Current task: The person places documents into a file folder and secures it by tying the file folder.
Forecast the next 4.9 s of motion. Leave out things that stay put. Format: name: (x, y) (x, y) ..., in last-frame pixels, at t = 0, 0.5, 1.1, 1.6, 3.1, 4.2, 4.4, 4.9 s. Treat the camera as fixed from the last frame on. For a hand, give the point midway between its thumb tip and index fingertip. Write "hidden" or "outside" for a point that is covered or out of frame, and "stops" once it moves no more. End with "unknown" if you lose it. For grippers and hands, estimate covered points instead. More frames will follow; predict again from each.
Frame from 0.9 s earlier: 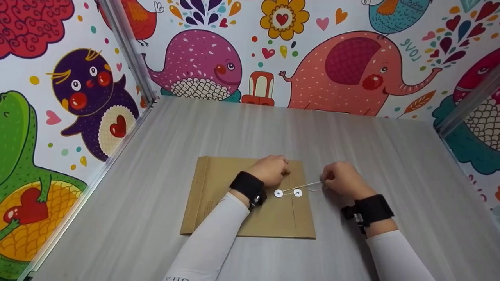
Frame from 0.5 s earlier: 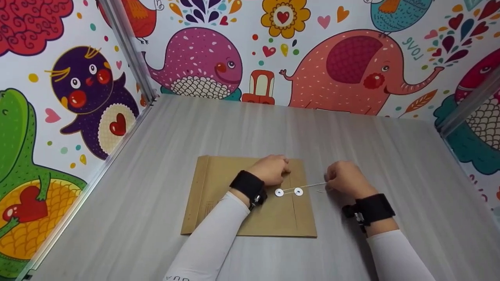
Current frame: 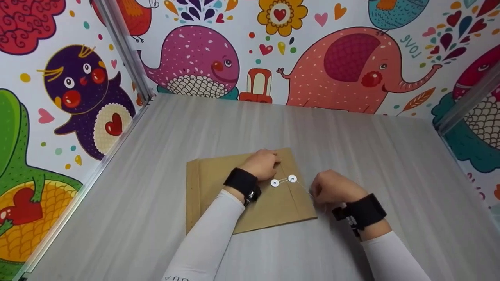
brown paper file folder with string tie: (247, 191) (235, 184) (243, 187) (262, 178) (259, 176) (238, 191) (238, 191) (253, 181)
left hand: (277, 171) (274, 176) (284, 174) (290, 176) (273, 183) (278, 173) (276, 169) (270, 171)
right hand: (319, 204) (279, 212) (299, 177) (310, 177) (309, 180) (290, 193) (292, 191) (300, 174)

